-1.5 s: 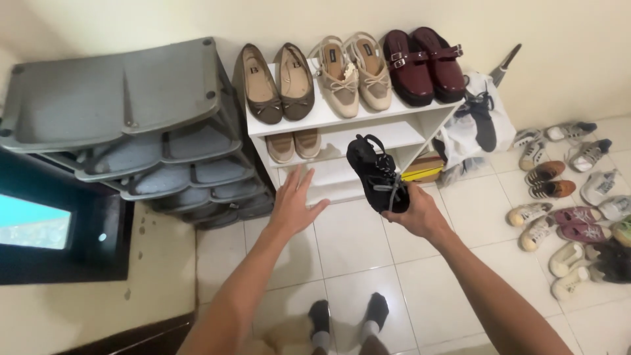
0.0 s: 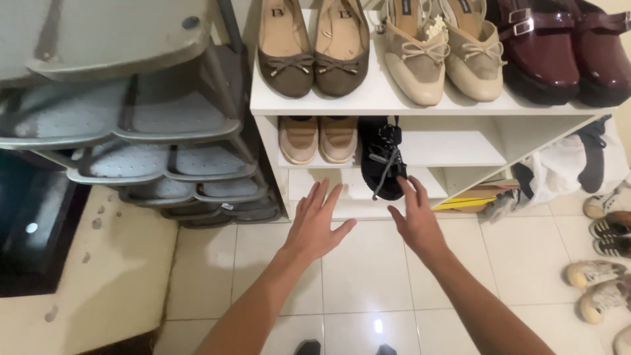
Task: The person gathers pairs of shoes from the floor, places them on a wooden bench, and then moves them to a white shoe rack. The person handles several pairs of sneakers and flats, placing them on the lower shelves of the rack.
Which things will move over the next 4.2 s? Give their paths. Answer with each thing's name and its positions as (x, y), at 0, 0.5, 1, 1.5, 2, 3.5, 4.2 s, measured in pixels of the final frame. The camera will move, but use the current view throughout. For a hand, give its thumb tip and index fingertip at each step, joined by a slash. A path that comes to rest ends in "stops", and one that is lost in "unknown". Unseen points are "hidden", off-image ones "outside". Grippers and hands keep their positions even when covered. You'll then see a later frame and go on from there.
black shoe with gray laces: (381, 156) (380, 159) (383, 149) (382, 143) (387, 161) (387, 161) hidden
left hand: (354, 222)/(340, 186) (352, 220)/(343, 188) (352, 219)/(344, 187) (354, 219)/(346, 188) (377, 236)/(365, 194) outside outside
right hand: (392, 210)/(399, 178) (402, 202)/(390, 192) (397, 171)/(389, 161) (396, 177)/(388, 160) (467, 211)/(456, 184) unknown

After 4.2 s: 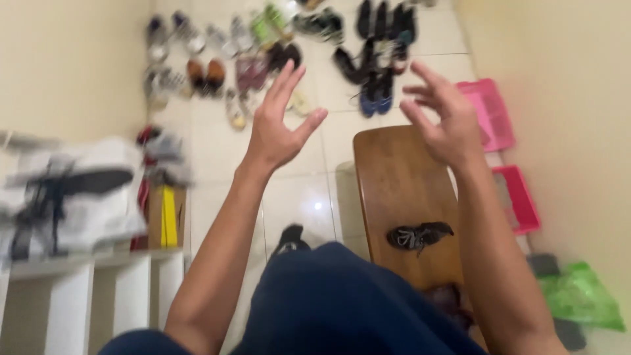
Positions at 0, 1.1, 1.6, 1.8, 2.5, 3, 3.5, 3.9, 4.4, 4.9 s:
black shoe with gray laces: (418, 236) (418, 236) (418, 236) (418, 236) (424, 242) (441, 230) (470, 168) (458, 106) (417, 112) (384, 146)
left hand: (322, 112)/(304, 69) (449, 173)/(464, 137) (440, 206)/(451, 175) (434, 213)/(443, 185) (413, 215)/(416, 192) (423, 209)/(429, 182) (457, 157)/(476, 131) (456, 100)/(476, 77) (416, 90)/(413, 63) (382, 146)/(361, 136)
right hand: (404, 104)/(415, 63) (505, 205)/(550, 190) (460, 238)/(479, 229) (444, 239)/(465, 230) (423, 248)/(426, 246) (446, 238)/(447, 236) (485, 173)/(488, 169) (482, 100)/(482, 90) (444, 82)/(437, 57) (408, 193)/(392, 109)

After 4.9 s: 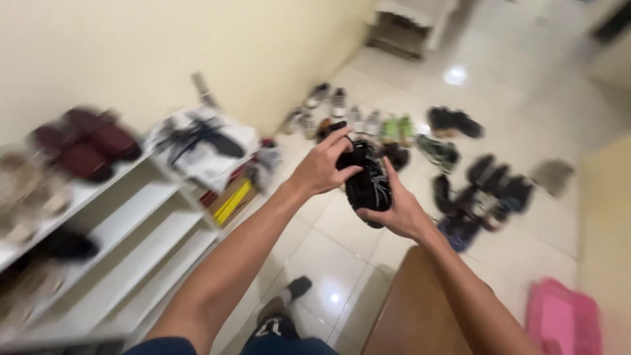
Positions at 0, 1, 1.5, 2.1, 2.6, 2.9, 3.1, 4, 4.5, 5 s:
black shoe with gray laces: (366, 179) (155, 218) (132, 228) (95, 218) (81, 211) (86, 215) (86, 214) (81, 215) (93, 216) (93, 216)
left hand: (360, 169)/(350, 151) (105, 292)/(69, 270) (90, 297)/(60, 278) (89, 262)/(57, 250) (87, 252)/(59, 241) (89, 253)/(65, 238) (91, 255)/(68, 239) (91, 251)/(73, 237) (89, 258)/(61, 245) (63, 237)/(26, 217)
right hand: (357, 213)/(385, 158) (175, 254)/(175, 197) (151, 259)/(155, 213) (114, 242)/(113, 206) (82, 231)/(92, 194) (114, 229)/(98, 225) (108, 226)/(96, 225) (93, 230)/(88, 226) (112, 225)/(96, 220) (104, 187)/(78, 176)

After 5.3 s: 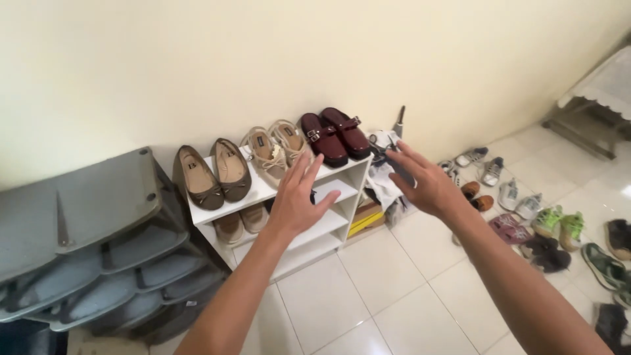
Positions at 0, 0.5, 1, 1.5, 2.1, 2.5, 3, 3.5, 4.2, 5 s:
left hand: (341, 194)/(322, 155) (383, 214)/(367, 164) (489, 297)/(492, 243) (562, 328)/(587, 291) outside outside outside outside outside outside
right hand: (390, 178)/(383, 155) (499, 210)/(517, 176) (608, 344)/outside outside outside outside outside outside outside outside

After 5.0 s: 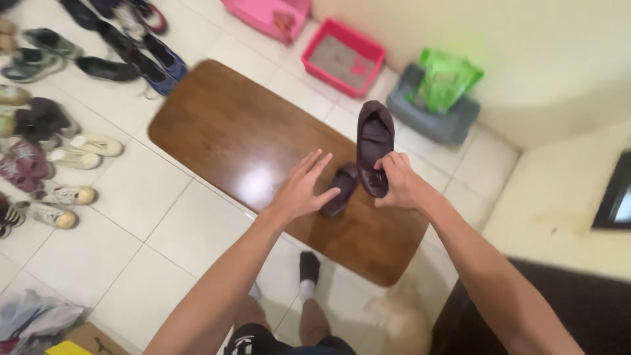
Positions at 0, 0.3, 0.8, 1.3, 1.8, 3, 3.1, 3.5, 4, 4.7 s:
dark maroon flat shoe: (375, 148) (311, 106) outside outside outside outside outside outside outside outside
left hand: (338, 193)/(330, 155) (287, 179)/(270, 127) outside outside outside outside outside outside outside outside
right hand: (377, 203)/(379, 169) (344, 184)/(328, 139) (121, 193)/(4, 164) outside outside outside outside outside outside outside

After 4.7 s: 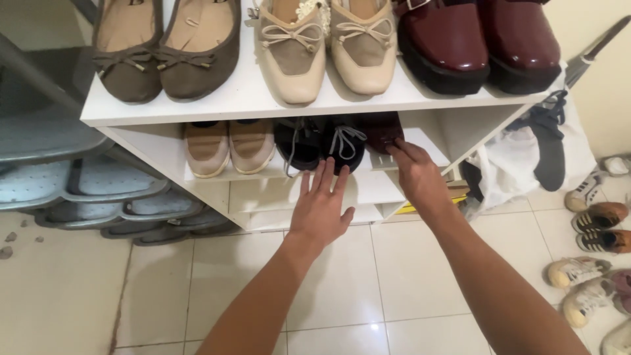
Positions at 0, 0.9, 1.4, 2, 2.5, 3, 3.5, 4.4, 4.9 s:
dark maroon flat shoe: (384, 131) (415, 190) (415, 190) (415, 190) (415, 190) (415, 190) hidden hidden hidden
left hand: (353, 212)/(345, 169) (423, 289)/(404, 205) unknown
right hand: (397, 156)/(389, 149) (538, 254)/(529, 221) unknown

